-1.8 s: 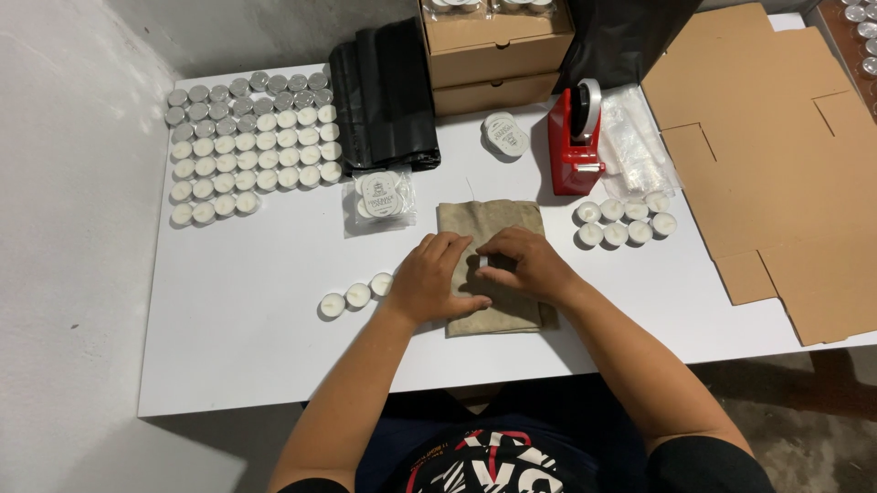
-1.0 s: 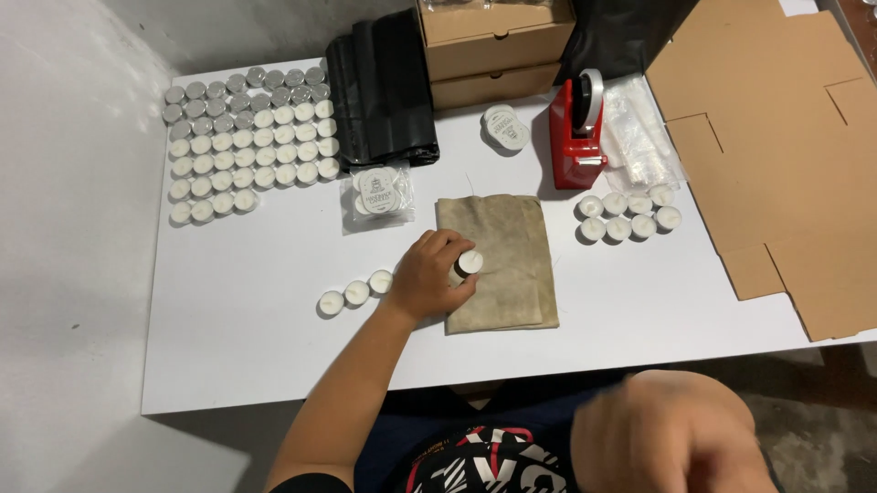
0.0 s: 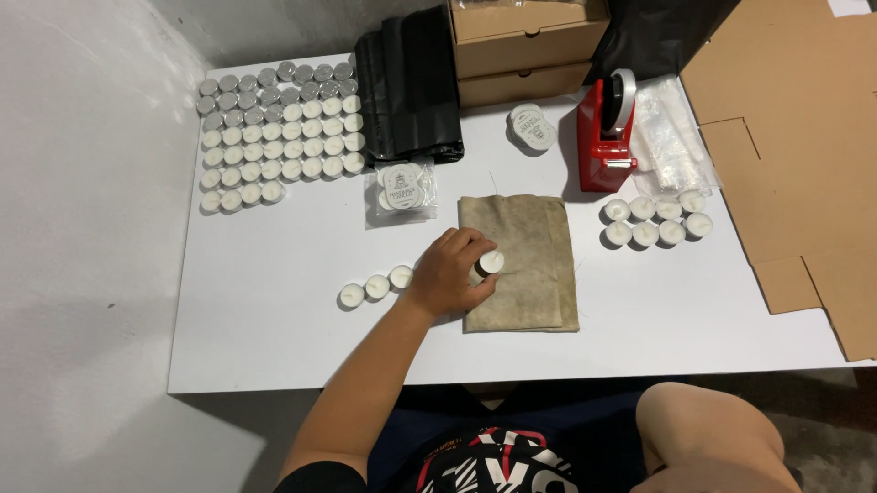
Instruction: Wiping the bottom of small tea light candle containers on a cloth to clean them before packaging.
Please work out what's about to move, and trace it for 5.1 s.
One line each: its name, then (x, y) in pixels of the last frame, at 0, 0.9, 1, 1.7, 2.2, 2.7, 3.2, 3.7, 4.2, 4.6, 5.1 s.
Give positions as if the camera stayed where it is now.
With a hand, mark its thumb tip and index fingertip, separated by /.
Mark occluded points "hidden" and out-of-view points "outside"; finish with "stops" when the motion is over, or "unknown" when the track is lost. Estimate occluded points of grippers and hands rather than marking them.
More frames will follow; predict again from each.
white tea light candle in metal cup: (491, 262) (520, 241) (508, 268) (509, 265) (510, 260) (524, 238) (500, 277) (515, 243) (526, 225) (515, 237) (501, 276)
left hand: (493, 277)/(493, 249) (511, 312)/(493, 225) (510, 312)/(493, 224) (509, 313)/(489, 229) (509, 314)/(489, 232) (513, 317)/(489, 235) (507, 317)/(490, 234) (512, 320)/(488, 235) (512, 319)/(489, 233) (511, 316)/(490, 233) (507, 314)/(488, 233)
right hand: outside (516, 250)/(515, 227) (502, 278)/(497, 256) (507, 276)/(505, 248) (510, 277)/(504, 243) (519, 248)/(520, 226) (497, 286)/(490, 264) (512, 254)/(510, 233) (522, 237)/(521, 216) (509, 248)/(511, 226) (494, 289)/(493, 267)

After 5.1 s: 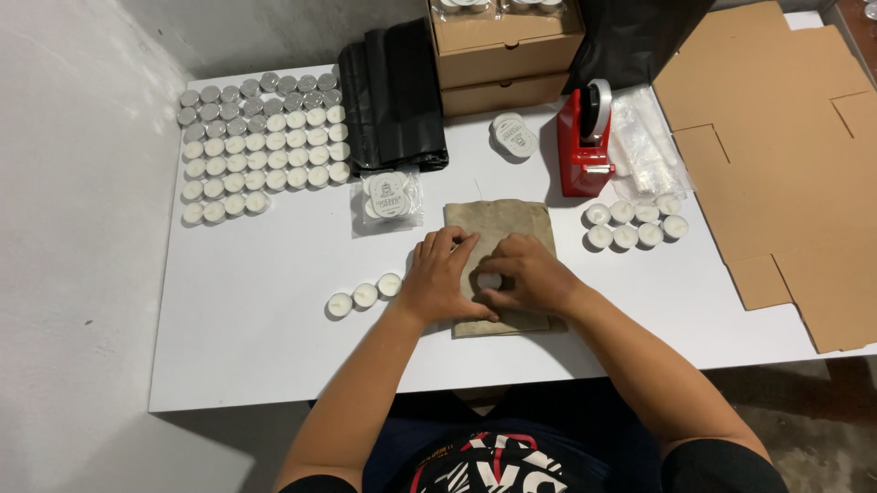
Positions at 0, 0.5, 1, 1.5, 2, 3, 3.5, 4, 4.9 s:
white tea light candle in metal cup: (489, 281) (498, 258) (518, 228) (489, 268) (493, 273) (495, 249) (500, 251) (500, 257) (501, 244)
right hand: (483, 293)/(481, 272) (495, 268)/(490, 246) (514, 237)/(513, 218) (491, 276)/(484, 256) (492, 284)/(484, 261) (501, 264)/(492, 235) (499, 256)/(495, 233) (495, 271)/(498, 247) (501, 242)/(499, 231)

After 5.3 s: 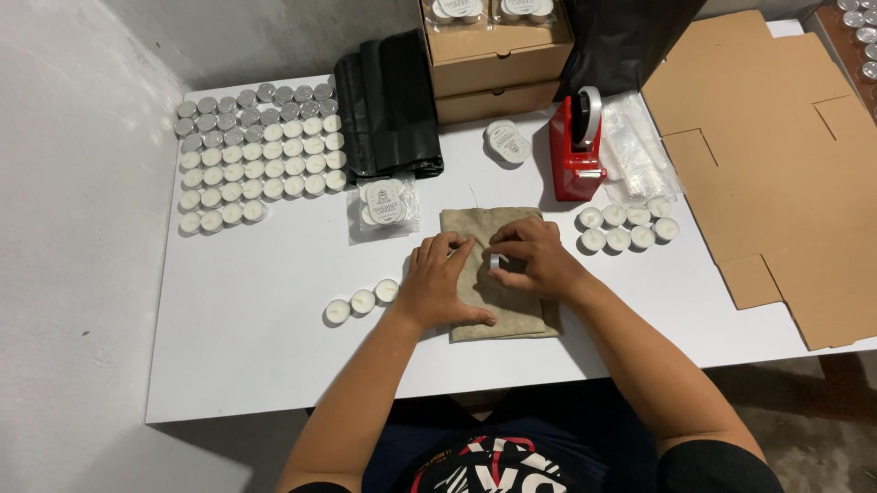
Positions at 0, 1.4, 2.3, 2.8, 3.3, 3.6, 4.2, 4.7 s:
white tea light candle in metal cup: (495, 263) (497, 259) (498, 236) (495, 249) (490, 267) (495, 248) (489, 270) (492, 269)
right hand: (488, 273)/(491, 252) (495, 250)/(496, 248) (497, 251)/(498, 224) (495, 264)/(495, 240) (485, 284)/(486, 259) (494, 263)/(495, 236) (485, 269)/(492, 257) (482, 283)/(493, 261)

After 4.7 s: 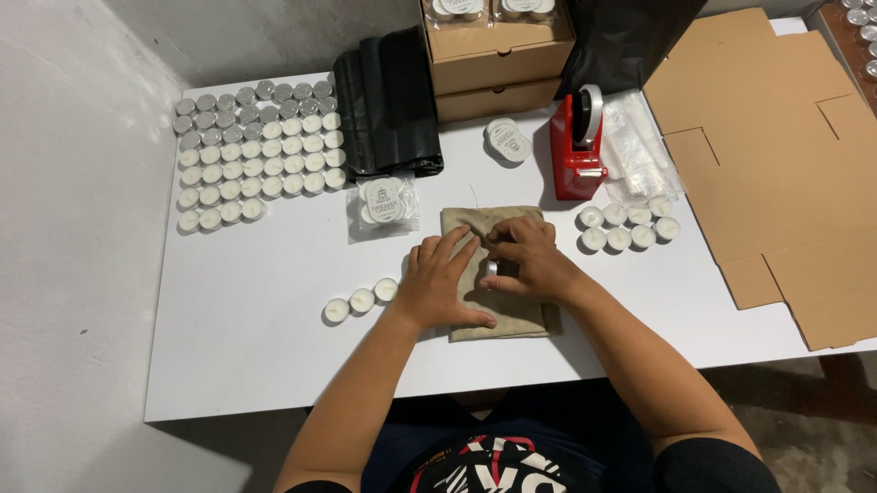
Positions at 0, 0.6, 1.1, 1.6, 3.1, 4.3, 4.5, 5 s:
white tea light candle in metal cup: (492, 268) (490, 266) (490, 261) (491, 253) stops
right hand: (482, 282)/(493, 260) (487, 279)/(492, 257) (485, 274)/(488, 251) (487, 265)/(489, 242) (486, 258)/(487, 238) (493, 252)/(490, 240) (488, 270)/(491, 249) (488, 266)/(492, 241)

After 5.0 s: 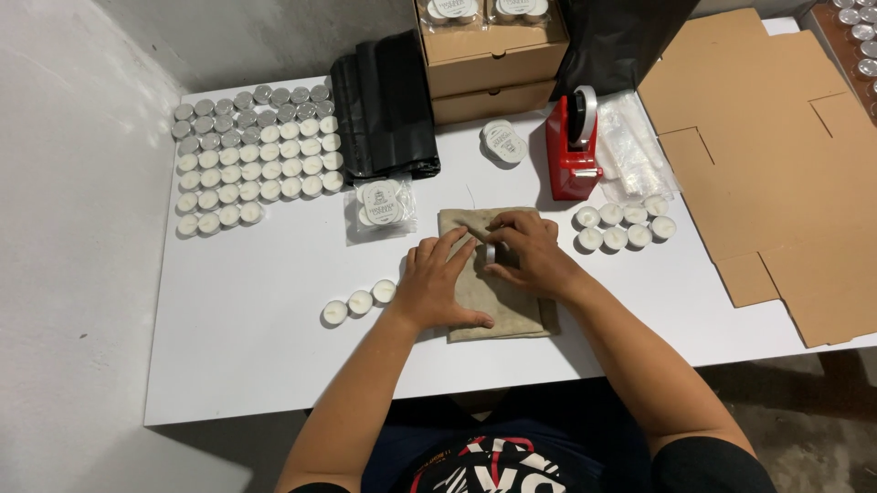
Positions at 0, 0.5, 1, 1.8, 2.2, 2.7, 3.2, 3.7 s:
white tea light candle in metal cup: (491, 253) (491, 249) (493, 249) (493, 264) (491, 253) (495, 254) (493, 260) (523, 253)
right hand: (486, 267)/(489, 242) (486, 265)/(487, 237) (487, 257)/(488, 239) (489, 275)/(491, 255) (489, 265)/(488, 242) (490, 252)/(488, 242) (494, 273)/(488, 253) (528, 266)/(509, 236)

